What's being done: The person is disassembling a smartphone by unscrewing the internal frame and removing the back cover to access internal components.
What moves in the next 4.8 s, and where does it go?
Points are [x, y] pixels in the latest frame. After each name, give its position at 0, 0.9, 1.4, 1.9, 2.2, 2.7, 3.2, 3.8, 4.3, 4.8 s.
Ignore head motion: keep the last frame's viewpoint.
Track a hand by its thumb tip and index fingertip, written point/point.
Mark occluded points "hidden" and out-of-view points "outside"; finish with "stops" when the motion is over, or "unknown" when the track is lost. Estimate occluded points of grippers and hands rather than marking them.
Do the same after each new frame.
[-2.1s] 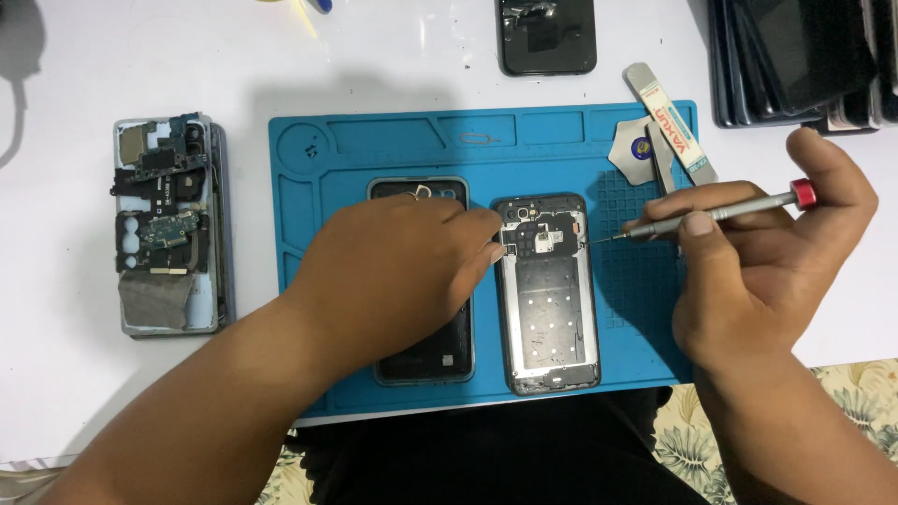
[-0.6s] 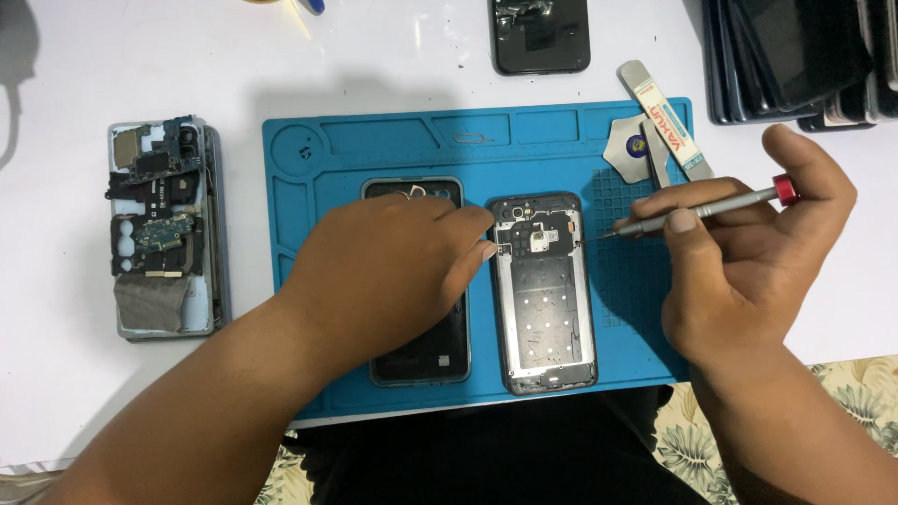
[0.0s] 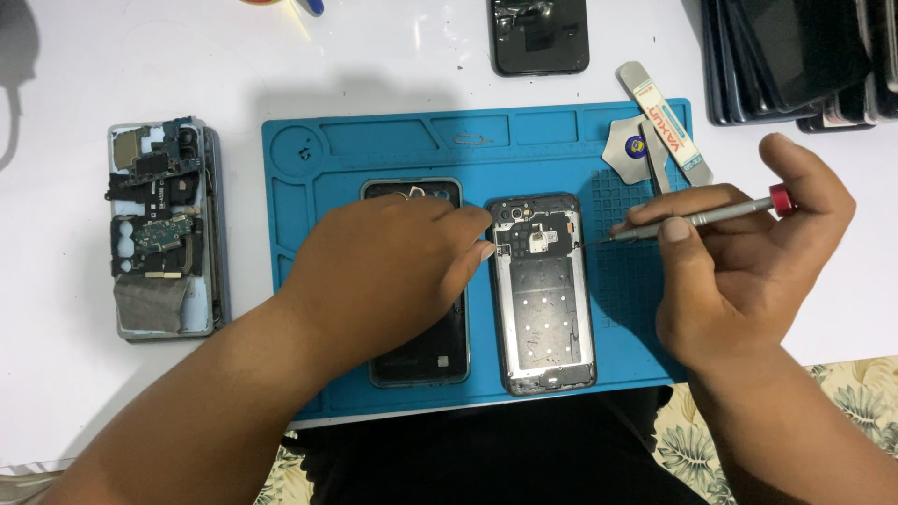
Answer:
silver precision screwdriver with red cap: [697, 220] [651, 251] [640, 246] [644, 245] [642, 243] [650, 233] [652, 233] [664, 229] [680, 212] [628, 211]
left hand: [481, 251]/[464, 244] [482, 252]/[464, 245] [478, 251]/[462, 247] [479, 249]/[460, 247] [480, 249]/[462, 244] [483, 248]/[483, 230] [437, 251]/[515, 211] [508, 270]/[602, 234] [536, 302]/[584, 189] [486, 247]/[492, 207]
right hand: [677, 217]/[762, 151] [638, 270]/[676, 208] [595, 264]/[632, 217] [618, 260]/[642, 210] [615, 260]/[639, 208] [624, 251]/[661, 184] [616, 249]/[659, 192] [625, 245]/[676, 179] [631, 230]/[779, 129] [588, 235]/[691, 136]

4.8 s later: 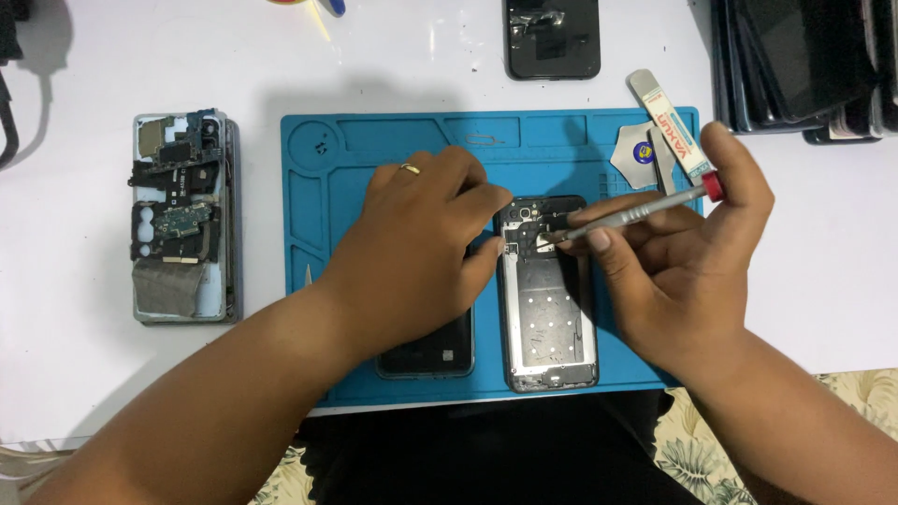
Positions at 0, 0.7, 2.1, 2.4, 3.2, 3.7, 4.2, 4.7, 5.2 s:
silver precision screwdriver with red cap: [636, 213] [632, 217] [649, 229] [607, 269] [602, 264] [592, 252] [603, 246] stops
right hand: [596, 235]/[699, 141] [594, 240]/[690, 140] [609, 249]/[718, 163] [589, 279]/[641, 260] [589, 270]/[606, 231] [572, 270]/[597, 231] [576, 264]/[610, 214] [604, 262]/[635, 194] [591, 277]/[614, 206]

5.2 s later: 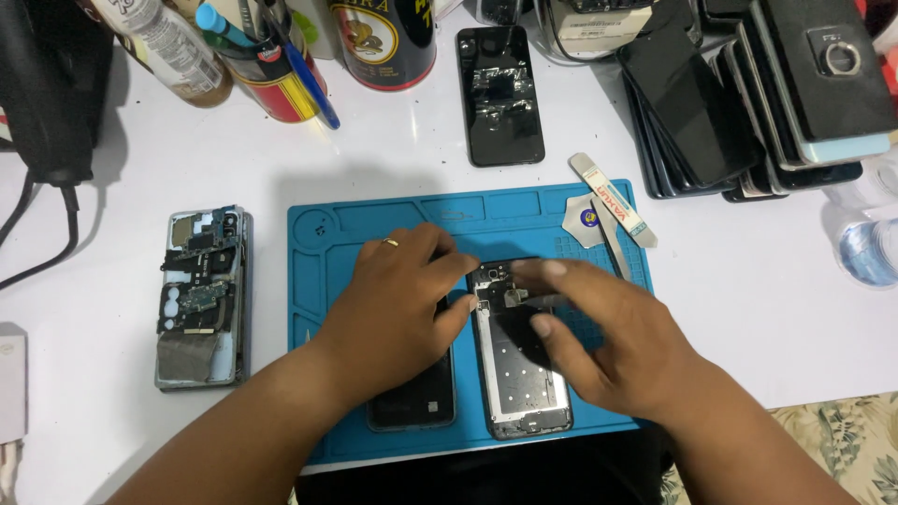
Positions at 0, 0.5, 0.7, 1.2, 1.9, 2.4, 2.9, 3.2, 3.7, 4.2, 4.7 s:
silver precision screwdriver with red cap: [550, 300] [547, 302] [545, 300] [537, 299] [540, 233] [602, 174] [609, 167] [620, 170] [631, 143] [598, 156] [569, 173]
left hand: [472, 304]/[476, 267] [473, 304]/[476, 267] [473, 303]/[476, 268] [470, 301]/[474, 268] [416, 348]/[415, 343] [415, 359]/[416, 366] [396, 340]/[410, 356] [404, 339]/[412, 347] [472, 235]/[475, 244] [493, 243]/[493, 237] [452, 240]/[440, 235]
right hand: [544, 326]/[548, 267] [532, 320]/[542, 284] [525, 318]/[532, 294] [540, 320]/[531, 269] [526, 276]/[522, 173] [583, 180]/[648, 93] [590, 180]/[664, 87] [599, 179]/[685, 81] [606, 148]/[688, 60] [580, 155]/[638, 80] [549, 180]/[597, 100]

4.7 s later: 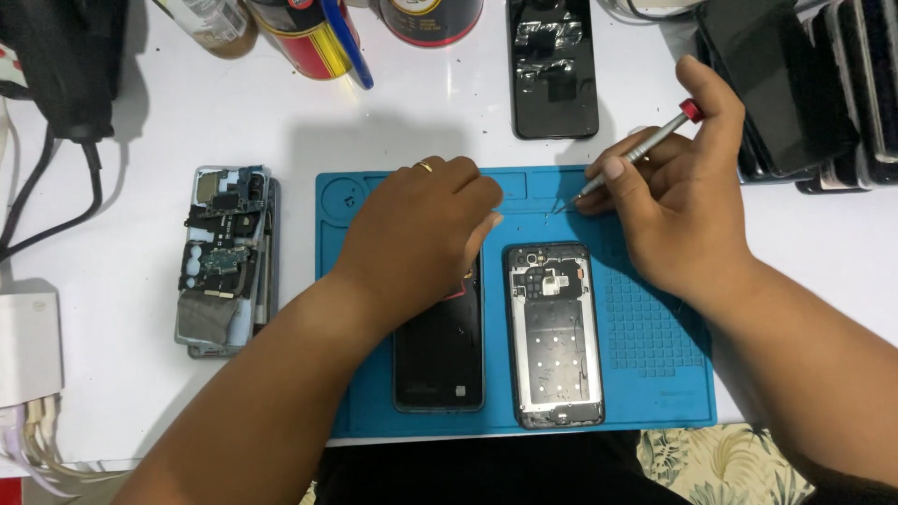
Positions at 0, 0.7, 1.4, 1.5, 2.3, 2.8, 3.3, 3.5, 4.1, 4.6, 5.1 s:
silver precision screwdriver with red cap: [634, 154] [628, 160] [690, 136] [694, 135] [712, 123] [709, 117] [696, 132] [691, 140] [663, 161] stops
opened smartphone with exposed silver and black frame: [554, 334] [554, 334] [560, 344] [561, 342] [605, 322] [561, 365] [555, 348] [557, 344] stops
left hand: [493, 221]/[481, 215] [509, 252]/[499, 224] [510, 354]/[583, 340] [573, 322]/[599, 346] [575, 331]/[617, 321] [549, 323]/[539, 295] [538, 342]/[502, 249] [545, 342]/[511, 256] [538, 474]/[593, 327] [530, 452]/[580, 306] [532, 450]/[569, 306]
right hand: [610, 161]/[680, 70] [605, 163]/[666, 85] [674, 124]/[746, 70] [675, 122]/[745, 74] [699, 110]/[786, 60] [693, 103]/[789, 41] [678, 118]/[760, 64] [677, 129]/[765, 61] [646, 162]/[717, 72] stops

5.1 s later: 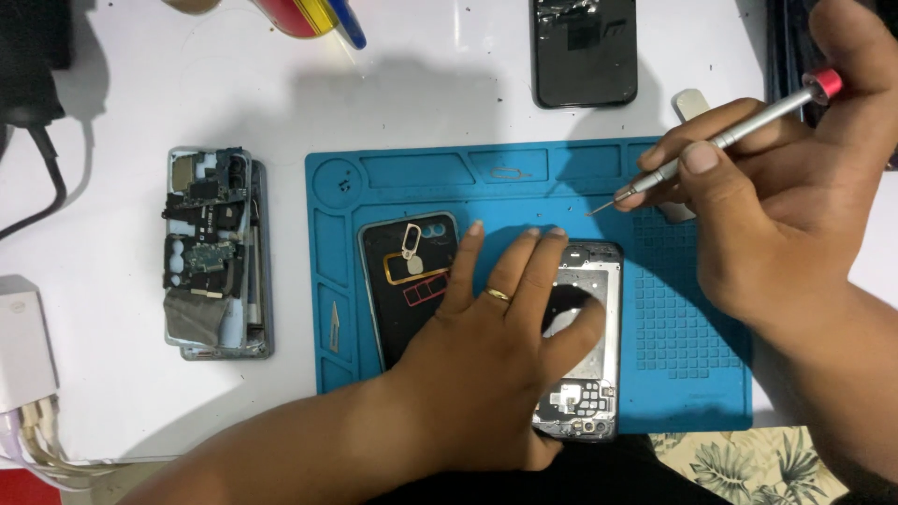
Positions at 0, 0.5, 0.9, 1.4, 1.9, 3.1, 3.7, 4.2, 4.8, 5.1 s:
silver precision screwdriver with red cap: [721, 143] [728, 144] [680, 163] [664, 169] [658, 173] [655, 222] [620, 250] [589, 261] [603, 253] [616, 247]
opened smartphone with exposed silver and black frame: [579, 341] [569, 339] [562, 330] stops
left hand: [548, 459]/[594, 309] [547, 462]/[605, 309] [552, 470]/[572, 300] [554, 360]/[539, 254] [550, 358]/[560, 250] [535, 306]/[510, 245] stops
right hand: [696, 140]/[814, 22] [701, 144]/[825, 18] [655, 168]/[733, 54] [640, 176]/[704, 67] [634, 180]/[694, 70] [616, 226]/[703, 133] [619, 269]/[607, 219] [594, 282]/[604, 245] [597, 276]/[614, 229] [595, 274]/[617, 205]

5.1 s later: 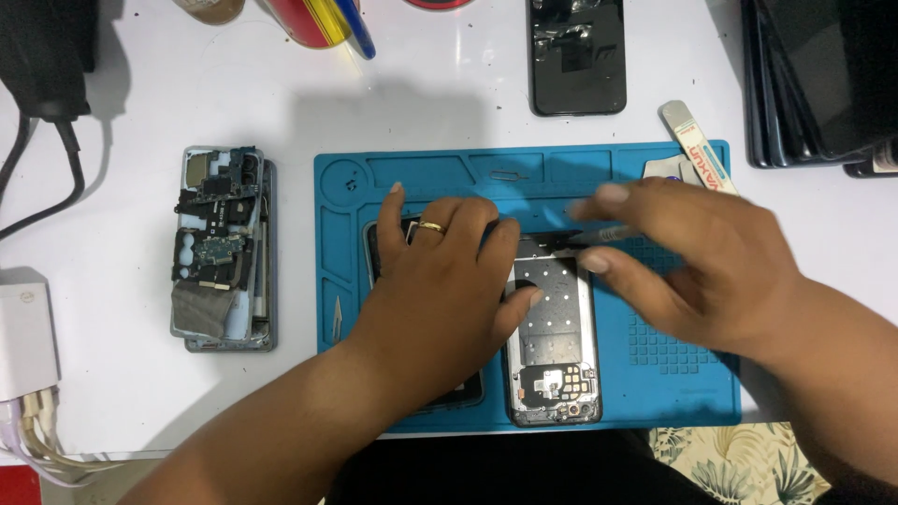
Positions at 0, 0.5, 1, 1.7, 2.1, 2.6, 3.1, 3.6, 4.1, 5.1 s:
silver precision screwdriver with red cap: [606, 236] [573, 251] [680, 135] [657, 153] [663, 154] [659, 163] [646, 174] [651, 169] [674, 176] [660, 190]
right hand: [587, 263]/[606, 195] [578, 265]/[594, 236] [633, 150]/[778, 16] [618, 182]/[728, 52] [626, 176]/[746, 46] [621, 188]/[736, 58] [609, 201]/[693, 78] [614, 194]/[711, 70] [636, 191]/[735, 68] [626, 211]/[697, 95]

